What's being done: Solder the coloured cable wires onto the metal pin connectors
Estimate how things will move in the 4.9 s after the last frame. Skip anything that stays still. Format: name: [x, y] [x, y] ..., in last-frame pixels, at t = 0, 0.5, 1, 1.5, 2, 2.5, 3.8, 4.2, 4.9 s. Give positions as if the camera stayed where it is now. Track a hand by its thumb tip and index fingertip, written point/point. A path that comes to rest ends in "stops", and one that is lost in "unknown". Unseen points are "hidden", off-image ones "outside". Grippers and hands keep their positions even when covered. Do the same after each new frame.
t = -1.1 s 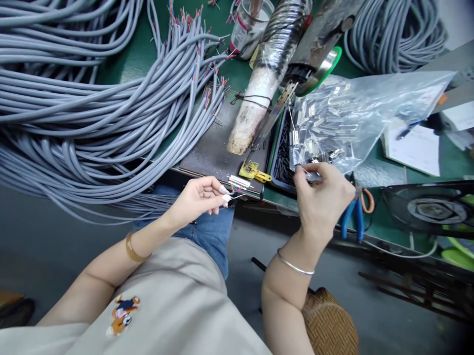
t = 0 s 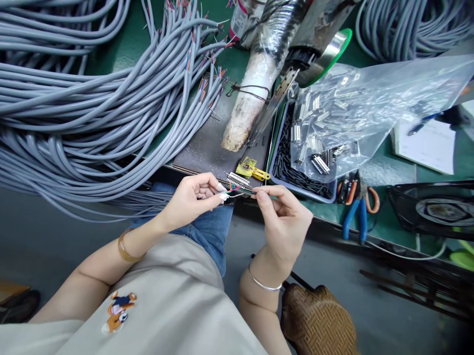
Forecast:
grey cable with metal pin connector: [219, 193] [219, 194] [219, 194] [219, 194] [219, 194] [218, 195] [217, 199] [219, 195] [218, 180]
small black sleeve: [250, 192] [246, 192] [245, 194] [245, 195] [244, 195] [232, 197] [230, 204] [232, 204] hidden
left hand: [232, 201]/[221, 196] [230, 202]/[221, 198] [230, 202]/[221, 199] [231, 202]/[222, 198] [229, 202]/[221, 198] [227, 201]/[220, 198] [224, 205]/[223, 203] [227, 202]/[230, 201] [229, 182]/[221, 181]
right hand: [254, 191]/[250, 194] [246, 193]/[241, 196] [248, 193]/[242, 197] [250, 194]/[244, 197] [248, 194]/[243, 197] [236, 202]/[235, 202] [277, 205]/[277, 197] [257, 198]/[260, 199] [243, 183]/[245, 187]

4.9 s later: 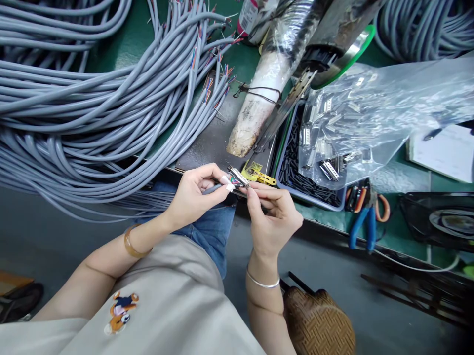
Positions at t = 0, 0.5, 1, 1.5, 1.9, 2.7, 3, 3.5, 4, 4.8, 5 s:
grey cable with metal pin connector: [221, 185] [222, 177] [225, 187] [227, 198] [225, 202] [224, 197] [223, 193] [225, 191] [227, 191] [224, 171] [225, 169]
thin silver solder wire: [270, 158] [268, 152] [269, 160] [263, 170] [260, 171] [272, 167] hidden hidden hidden hidden hidden
left hand: [233, 188]/[224, 187] [235, 177]/[227, 179] [234, 191]/[233, 194] [233, 201]/[236, 208] [231, 207]/[231, 212] [236, 204]/[233, 203] [235, 199]/[232, 198] [236, 196]/[233, 195] [236, 195]/[237, 194] [239, 173]/[228, 173] [239, 170]/[230, 171]
right hand: [248, 190]/[250, 193] [249, 185]/[251, 190] [266, 192]/[263, 193] [252, 203]/[246, 201] [246, 208]/[241, 206] [259, 206]/[263, 208] [252, 204]/[258, 207] [249, 204]/[256, 208] [255, 197]/[262, 203] [253, 186]/[258, 191] [252, 183]/[256, 188]

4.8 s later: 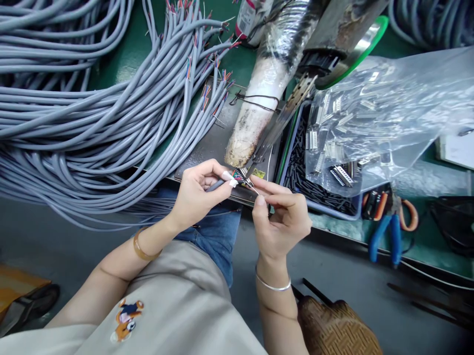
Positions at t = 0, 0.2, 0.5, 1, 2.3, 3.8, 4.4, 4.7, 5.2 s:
grey cable with metal pin connector: [223, 181] [224, 180] [224, 179] [224, 179] [222, 183] [210, 218] hidden hidden hidden
grey cable with coloured wire ends: hidden hidden hidden hidden hidden hidden [98, 118] [60, 180] [277, 235]
thin silver solder wire: hidden hidden hidden hidden hidden hidden [284, 213] [318, 227] [329, 215]
left hand: [238, 183]/[227, 184] [238, 181]/[228, 182] [238, 182]/[230, 182] [239, 182]/[231, 182] [238, 185]/[226, 186] [217, 214]/[217, 217] [118, 135]/[108, 132] [108, 176]/[104, 163] [277, 241]/[283, 236]
right hand: [254, 197]/[259, 203] [253, 194]/[257, 199] [251, 193]/[254, 197] [252, 190]/[254, 193] [246, 190]/[248, 198] unknown

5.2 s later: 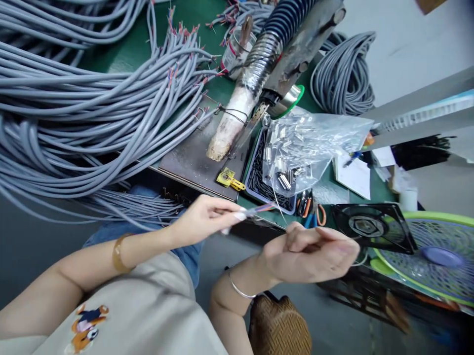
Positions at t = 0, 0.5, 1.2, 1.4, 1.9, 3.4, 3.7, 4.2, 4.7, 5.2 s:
grey cable with coloured wire ends: [243, 214] [198, 194] [204, 198] [204, 198] [205, 200] [205, 197] [205, 198] [204, 206] [200, 199] [202, 199]
thin silver solder wire: [276, 195] [238, 160] [234, 169] [234, 170] [235, 170] [234, 171] [235, 170] [240, 168] [244, 171] [239, 170]
left hand: [243, 216]/[246, 216] [206, 200]/[202, 198] [213, 206]/[207, 201] [213, 205]/[208, 200] [215, 207]/[209, 203] [214, 200]/[210, 196] [213, 202]/[210, 200] [211, 210]/[213, 206] [210, 202]/[215, 195] [212, 200]/[211, 199]
right hand: [346, 237]/[309, 232] [216, 195]/[213, 194] [216, 197]/[214, 199] [216, 197]/[214, 200] [216, 198]/[214, 197] [215, 201]/[214, 204] [219, 199]/[217, 197] [223, 200]/[221, 201] [216, 205]/[214, 203] [218, 197]/[216, 203]

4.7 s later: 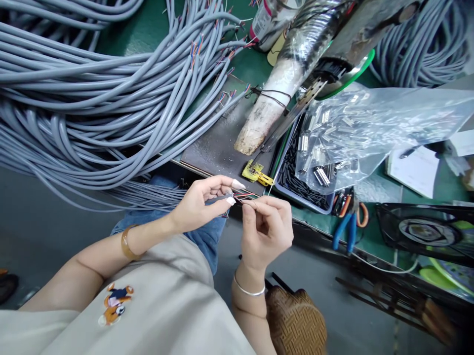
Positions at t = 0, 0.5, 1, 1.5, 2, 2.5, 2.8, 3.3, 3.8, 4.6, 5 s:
grey cable with coloured wire ends: [225, 197] [228, 198] [223, 188] [226, 199] [214, 180] [217, 180] [230, 189] [230, 183] [231, 177] [236, 167] [234, 171]
metal pin connector: hidden hidden hidden hidden [324, 169] [320, 196] [258, 194] [252, 192] [251, 177] [257, 170] [253, 173]
thin silver solder wire: [278, 168] [272, 166] [270, 174] [308, 191] [313, 126] hidden hidden hidden hidden hidden hidden
left hand: [236, 201]/[242, 193] [239, 199]/[238, 198] [239, 194]/[225, 189] [239, 204]/[229, 199] [229, 182]/[214, 179] [232, 185]/[218, 180] [243, 195]/[231, 191] [249, 188]/[234, 185] [246, 181]/[233, 179] [250, 171]/[237, 170] [249, 174]/[235, 173]
right hand: [243, 204]/[241, 202] [246, 196]/[242, 201] [247, 202]/[243, 204] [301, 212]/[306, 219] [323, 172]/[324, 178] [318, 199]/[323, 206] [261, 199]/[263, 205] [255, 198]/[257, 204] [255, 190]/[255, 193] [253, 182]/[257, 184] [253, 185]/[255, 190]

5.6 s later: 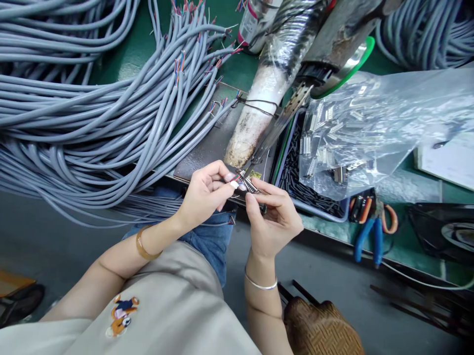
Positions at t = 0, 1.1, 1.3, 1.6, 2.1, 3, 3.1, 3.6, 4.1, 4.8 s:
grey cable with coloured wire ends: [226, 182] [226, 184] [225, 182] [226, 181] [225, 182] [226, 182] [225, 182] [225, 185] [226, 182] [225, 201]
metal pin connector: [247, 184] [246, 185] [245, 183] [245, 182] [244, 182] [247, 182] [249, 181] [249, 185] [250, 181] [251, 200]
left hand: [242, 185]/[228, 185] [240, 187]/[227, 186] [241, 187]/[226, 185] [240, 183]/[228, 185] [240, 184]/[228, 184] [239, 186]/[231, 186] [240, 185]/[231, 185] [240, 190]/[230, 188] [242, 186]/[232, 187] [238, 208]/[239, 199]
right hand: [246, 195]/[248, 197] [247, 195]/[248, 199] [245, 195]/[248, 198] [244, 193]/[248, 197] [243, 194]/[246, 199] [244, 189]/[247, 194] [252, 192]/[255, 194] [253, 198]/[259, 198] [249, 193]/[252, 196] [247, 205]/[252, 214]

